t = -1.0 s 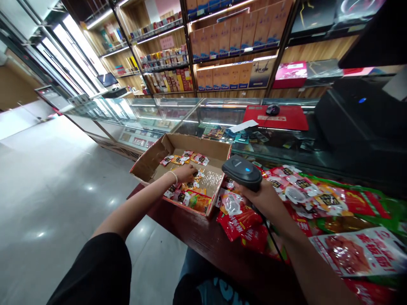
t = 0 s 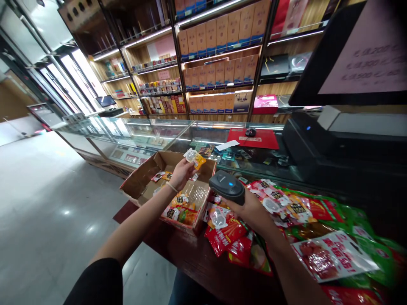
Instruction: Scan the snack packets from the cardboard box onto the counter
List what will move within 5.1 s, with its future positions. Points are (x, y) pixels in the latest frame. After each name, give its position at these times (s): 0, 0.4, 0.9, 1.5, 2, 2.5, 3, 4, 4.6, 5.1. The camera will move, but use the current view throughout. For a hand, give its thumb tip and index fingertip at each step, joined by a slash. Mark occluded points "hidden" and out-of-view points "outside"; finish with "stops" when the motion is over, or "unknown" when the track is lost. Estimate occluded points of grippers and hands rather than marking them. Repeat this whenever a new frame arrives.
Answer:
black barcode scanner: (227, 187) (231, 186) (338, 175) (324, 174) (239, 174) (209, 173) (214, 177) (242, 198) (328, 233) (332, 233)
yellow and white snack packet: (195, 158) (197, 160) (247, 179) hidden hidden hidden hidden hidden hidden hidden
pink and white snack packet: (178, 172) (178, 172) (178, 172) (178, 172) (178, 172) (178, 173) (182, 165) (193, 177) (264, 216) (278, 222)
left hand: (196, 162)/(195, 158) (195, 160)/(198, 158) (249, 181)/(249, 180) (257, 190)/(264, 183) (177, 162)/(178, 159) (179, 179)/(182, 172) (178, 164)/(181, 164) (190, 180)/(187, 178) (262, 235)/(269, 223) (272, 247)/(283, 234)
right hand: (222, 198)/(224, 186) (226, 198)/(226, 193) (315, 182)/(314, 189) (301, 182)/(300, 188) (229, 185)/(235, 191) (202, 181)/(208, 187) (205, 187)/(212, 191) (234, 210)/(238, 204) (310, 240)/(313, 248) (315, 241)/(316, 247)

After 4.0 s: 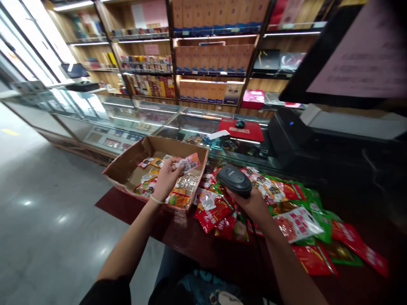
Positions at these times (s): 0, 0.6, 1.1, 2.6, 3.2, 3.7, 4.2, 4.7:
black barcode scanner: (235, 181) (299, 208) (303, 208) (215, 169) (218, 172) (218, 182) (246, 181) (338, 216)
pink and white snack packet: (189, 162) (249, 198) (260, 202) hidden hidden hidden hidden hidden
pink and white snack packet: (182, 162) (182, 162) (182, 162) (185, 164) (182, 153) (181, 158) (195, 162) (284, 206)
left hand: (186, 165)/(182, 163) (246, 214)/(252, 204) (253, 223)/(263, 211) (183, 171)/(188, 164) (182, 153)/(181, 154) (181, 161)/(179, 159) (194, 166)/(187, 165) (272, 209)/(278, 209)
right hand: (228, 192)/(230, 187) (286, 214)/(286, 221) (291, 215)/(289, 220) (208, 177)/(210, 180) (211, 182)/(216, 188) (212, 192)/(215, 182) (238, 191)/(238, 188) (324, 220)/(322, 229)

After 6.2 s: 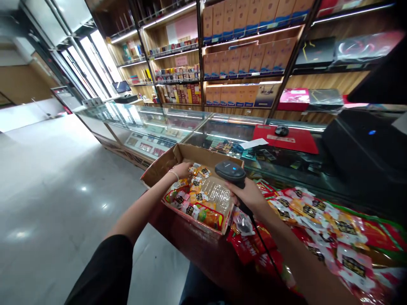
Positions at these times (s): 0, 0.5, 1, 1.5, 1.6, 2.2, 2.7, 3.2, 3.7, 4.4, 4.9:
black barcode scanner: (230, 174) (232, 176) (257, 185) (296, 205) (300, 212) (305, 220) outside outside outside (258, 186) (244, 184)
yellow and white snack packet: hidden hidden hidden (236, 164) (242, 167) (245, 171) (337, 213) (381, 269) (368, 265) stops
left hand: (192, 174)/(192, 167) (190, 177)/(191, 170) (195, 172)/(194, 171) (230, 164)/(223, 165) (236, 168)/(228, 168) (240, 171)/(231, 171) (327, 211)/(315, 206) (364, 284)/(382, 286) (344, 253)/(372, 257) (201, 182)/(204, 180) (198, 202)/(205, 194)
right hand: (223, 182)/(231, 188) (225, 185)/(231, 188) (247, 197)/(253, 203) (283, 216)/(284, 210) (289, 225)/(291, 209) (297, 235)/(294, 221) outside outside outside (247, 196)/(255, 208) (235, 193)/(241, 201)

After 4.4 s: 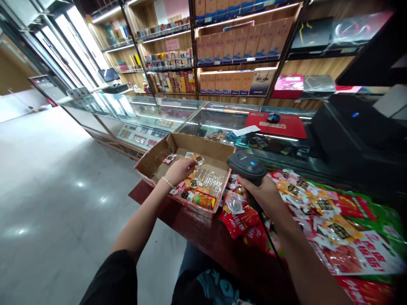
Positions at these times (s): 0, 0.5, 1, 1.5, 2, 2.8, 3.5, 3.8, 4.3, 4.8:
black barcode scanner: (247, 167) (234, 166) (247, 168) (269, 175) (280, 189) (332, 201) (340, 204) (309, 192) (253, 171) (216, 157)
yellow and white snack packet: (193, 182) (197, 180) (200, 163) (213, 160) (225, 159) (257, 179) (264, 180) hidden hidden hidden
red and white snack packet: (169, 158) (169, 158) (169, 158) (169, 158) (169, 158) (169, 158) (169, 158) (169, 158) (169, 158) (179, 154)
left hand: (194, 168)/(198, 166) (193, 188)/(200, 181) (203, 162)/(202, 162) (212, 156)/(214, 155) (224, 164)/(225, 148) (250, 181)/(257, 176) (257, 181)/(264, 180) (215, 154)/(217, 151) (172, 151)/(172, 149) (174, 164)/(174, 161)
right hand: (236, 177)/(243, 187) (225, 175)/(231, 183) (237, 178)/(244, 189) (256, 184)/(261, 197) (269, 199)/(269, 195) (316, 208)/(313, 209) (323, 211)/(322, 221) (292, 200)/(295, 211) unknown

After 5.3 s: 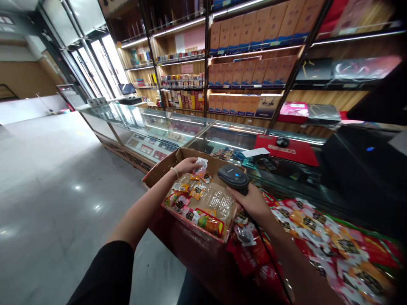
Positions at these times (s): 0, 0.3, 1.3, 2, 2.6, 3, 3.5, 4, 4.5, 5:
black barcode scanner: (233, 178) (255, 183) (295, 198) outside (403, 240) (273, 186) (238, 169) (242, 170) (258, 177) (265, 195)
red and white snack packet: (201, 166) (226, 164) (245, 173) (358, 243) hidden hidden hidden hidden hidden hidden
yellow and white snack packet: (207, 178) (207, 178) (207, 178) (207, 178) (207, 178) (207, 178) (206, 178) (210, 179) (221, 152) (228, 163)
left hand: (204, 167)/(203, 168) (226, 162)/(222, 161) (246, 174)/(241, 170) (357, 252)/(371, 250) (306, 214)/(308, 212) (207, 173)/(208, 171) (208, 178)/(207, 171) (211, 181)/(209, 179) (213, 152)/(216, 151) (219, 160)/(224, 159)
right hand: (228, 188)/(232, 190) (247, 193)/(251, 194) (285, 210)/(288, 214) outside (379, 249)/(377, 259) (262, 196)/(268, 203) (231, 178)/(235, 181) (234, 178)/(241, 185) (249, 186)/(254, 190) (258, 207)/(259, 195)

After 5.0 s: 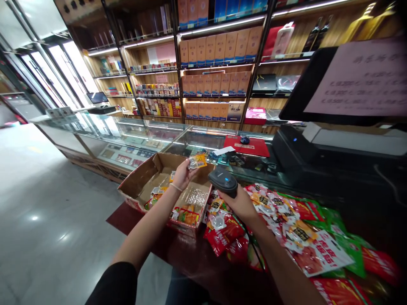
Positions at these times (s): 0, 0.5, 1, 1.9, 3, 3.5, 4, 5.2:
black barcode scanner: (223, 181) (256, 188) (396, 241) (332, 208) (205, 180) (207, 179) (215, 178) (222, 187)
yellow and white snack packet: (197, 161) (218, 167) (316, 233) stops
orange and white snack packet: hidden hidden hidden hidden (189, 207) (191, 202) (185, 166) (189, 175)
left hand: (190, 159)/(195, 158) (216, 167)/(213, 163) (313, 218)/(316, 216) (259, 184)/(261, 181) (187, 207)/(188, 205) (191, 203)/(187, 202) (182, 169)/(179, 166) (194, 170)/(195, 172)
right hand: (218, 191)/(220, 183) (249, 198)/(250, 194) (371, 240)/(372, 252) (314, 213)/(318, 226) (199, 188)/(206, 191) (201, 188)/(208, 191) (208, 186)/(214, 190) (217, 195)/(219, 192)

